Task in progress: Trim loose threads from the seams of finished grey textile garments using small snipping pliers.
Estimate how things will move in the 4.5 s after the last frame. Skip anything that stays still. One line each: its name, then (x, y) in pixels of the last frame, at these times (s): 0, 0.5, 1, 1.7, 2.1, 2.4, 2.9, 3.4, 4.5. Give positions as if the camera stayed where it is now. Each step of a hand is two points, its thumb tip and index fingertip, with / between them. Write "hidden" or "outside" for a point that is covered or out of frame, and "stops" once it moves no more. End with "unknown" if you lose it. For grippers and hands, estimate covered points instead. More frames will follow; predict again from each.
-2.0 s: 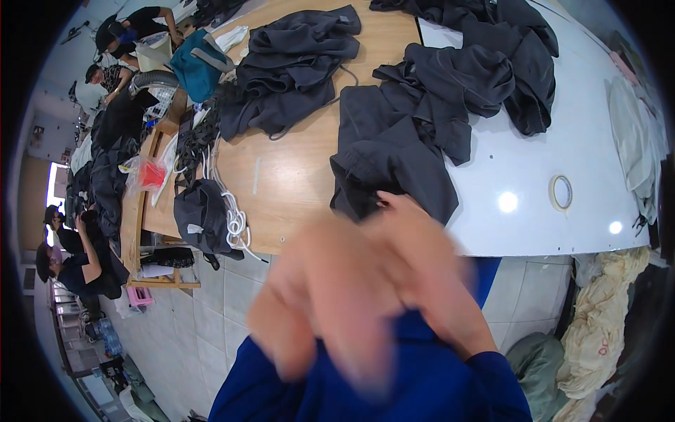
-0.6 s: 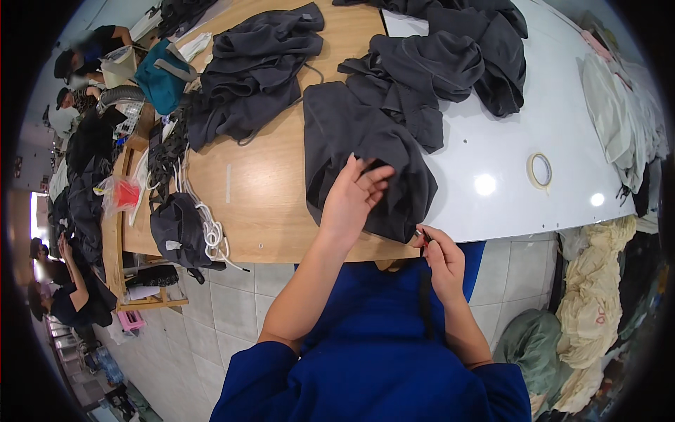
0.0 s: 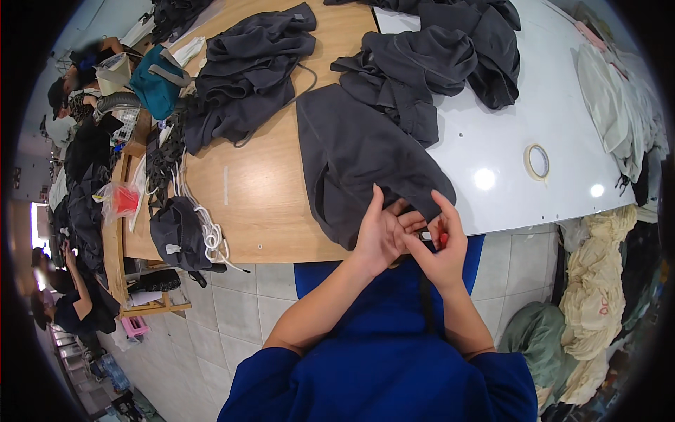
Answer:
dark grey shorts: (364, 160) (362, 161) (366, 173) (366, 171) (367, 170) (367, 172) (369, 171) (371, 173) (370, 177)
red-handled snipping pliers: (439, 238) (439, 247) (413, 260) (406, 310) (424, 244) (431, 246) (433, 245) (436, 238) (437, 247)
left hand: (370, 183)/(414, 190) (363, 187)/(383, 192) (342, 198)/(389, 195) (340, 196)/(380, 188) (374, 205)/(383, 199) (365, 209)/(379, 202) (373, 215)/(391, 208) (375, 216)/(394, 210) (371, 215)/(396, 212)
right hand: (412, 233)/(432, 197) (409, 239)/(413, 227) (389, 262)/(390, 243) (381, 312)/(384, 286) (405, 253)/(417, 226) (409, 242)/(423, 224) (411, 240)/(426, 223) (413, 241)/(431, 223) (414, 246)/(432, 233)

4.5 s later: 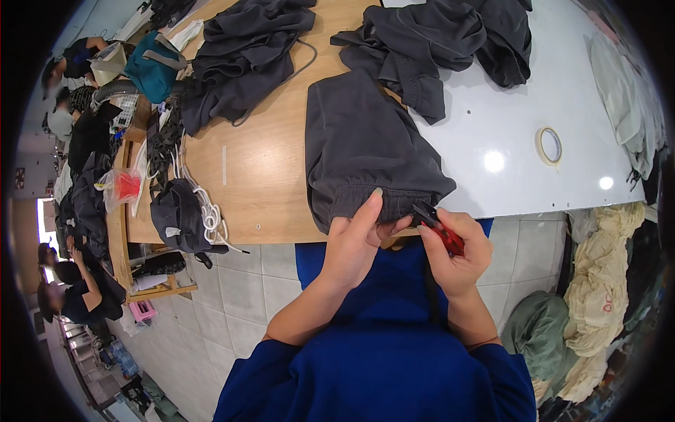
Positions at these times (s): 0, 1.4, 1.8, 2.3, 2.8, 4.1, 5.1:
red-handled snipping pliers: (442, 231) (435, 229) (436, 228) (431, 229) (427, 230) (426, 248) (445, 238)
left hand: (370, 194)/(397, 191) (376, 201)/(406, 202) (380, 202)/(409, 199) (380, 199)/(410, 202) (381, 202)/(409, 204) (358, 185)/(402, 182) (391, 208)/(402, 194)
right hand: (417, 229)/(436, 215) (424, 228)/(430, 202) (422, 230)/(429, 206) unknown

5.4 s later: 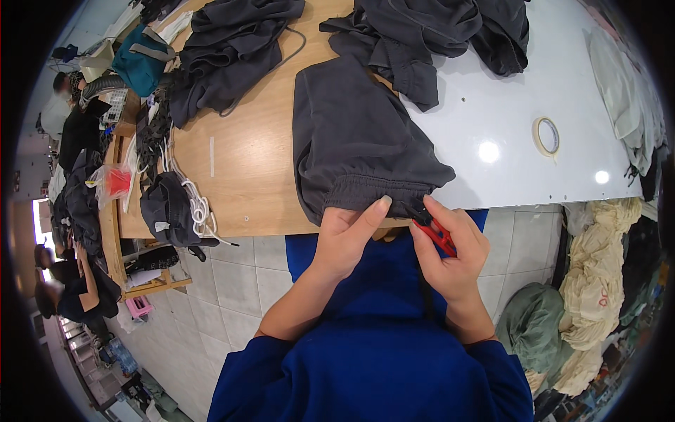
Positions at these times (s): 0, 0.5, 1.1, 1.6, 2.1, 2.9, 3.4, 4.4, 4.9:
dark grey shorts: (362, 140) (364, 142) (362, 141) (362, 142) (364, 141) (356, 160) (355, 167) stops
red-handled snipping pliers: (435, 232) (435, 234) (435, 226) (428, 230) (421, 239) (443, 184) (425, 209) (467, 182) (411, 230)
left hand: (381, 203)/(390, 180) (383, 203)/(390, 182) (382, 200)/(394, 187) (381, 202)/(392, 186) (370, 195)/(395, 189) (383, 229)/(389, 198) (390, 214)/(390, 200) (360, 190)/(368, 192) (361, 189)/(372, 194)
right hand: (419, 226)/(430, 198) (425, 228)/(431, 201) (419, 227)/(433, 193) (418, 228)/(425, 201) (397, 244)/(415, 207) (419, 198)/(415, 208) (402, 202)/(403, 193) (477, 172)/(456, 167) (395, 236)/(399, 207)

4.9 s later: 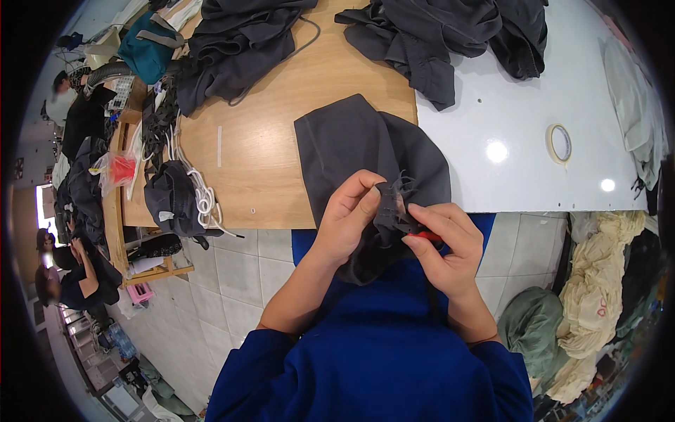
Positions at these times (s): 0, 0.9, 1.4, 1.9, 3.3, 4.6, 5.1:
dark grey shorts: (373, 167) (372, 169) (374, 170) (375, 178) (371, 188) (365, 184) (365, 184)
red-handled snipping pliers: (424, 233) (424, 234) (446, 228) (476, 183) (452, 185) (418, 247) (420, 244)
left hand: (376, 188)/(386, 194) (387, 196)/(395, 195) (390, 197)/(398, 196) (388, 204)/(399, 207) (374, 210)/(388, 216) (388, 205)/(395, 224) (390, 203)/(398, 225)
right hand: (407, 238)/(414, 210) (411, 237)/(415, 213) (416, 235)/(429, 205) (457, 177)/(458, 166) (439, 204)/(431, 180) (419, 256)/(416, 233) (417, 252)/(419, 230)

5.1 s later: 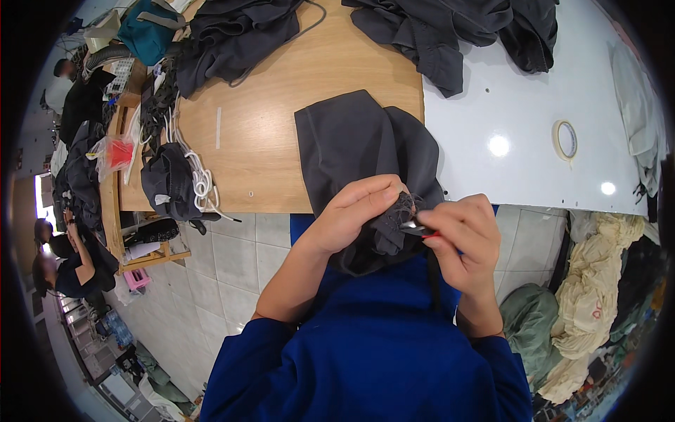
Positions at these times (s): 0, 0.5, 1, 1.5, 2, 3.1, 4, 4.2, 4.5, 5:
red-handled snipping pliers: (425, 232) (432, 251) (473, 199) (431, 237) (430, 236) (428, 238) (431, 238) (431, 237) (441, 239) (444, 239)
left hand: (395, 188)/(403, 211) (406, 211)/(414, 233) (401, 197)/(408, 223) (392, 186)/(407, 207) (394, 185)/(410, 201) (398, 186)/(398, 209) (401, 189)/(398, 215) (403, 189)/(396, 213) (400, 190)/(397, 213) (393, 191)/(416, 217)
right hand: (421, 240)/(425, 217) (410, 239)/(407, 231) (458, 209)/(463, 181) (416, 241)/(427, 215) (415, 241)/(426, 215) (420, 243)/(427, 221) (420, 241)/(429, 219) (422, 241)/(430, 219) (428, 244)/(434, 221) (406, 234)/(415, 218)

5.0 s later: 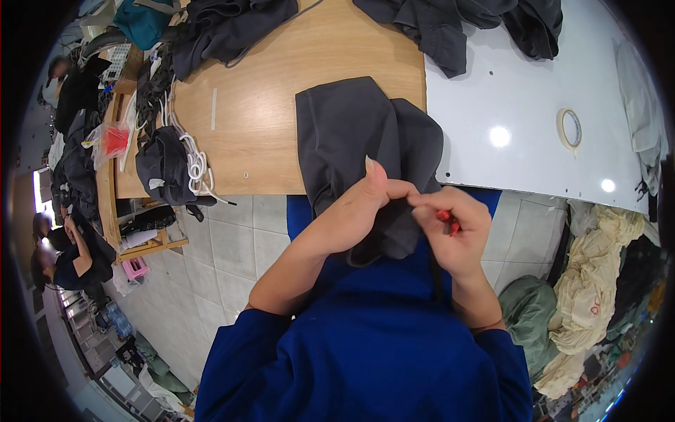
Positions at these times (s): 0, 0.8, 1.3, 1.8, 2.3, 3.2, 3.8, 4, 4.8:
red-handled snipping pliers: (448, 220) (441, 213) (442, 210) (442, 205) (492, 163) (439, 213) (468, 196) (486, 163) (433, 199)
left hand: (395, 168)/(418, 197) (391, 169)/(405, 189) (400, 174)/(400, 191) (399, 179)/(407, 196) (387, 171)/(404, 174) (397, 190)/(413, 190) (409, 202)/(419, 208) (399, 195)/(416, 199) (381, 178)/(397, 184)
right hand: (408, 215)/(418, 198) (422, 222)/(432, 194) (422, 211)/(433, 187) (421, 207)/(425, 185) (477, 165)/(478, 154) (430, 217)/(437, 189) (443, 180)/(448, 175) (473, 153)/(474, 158) (409, 209)/(420, 163)

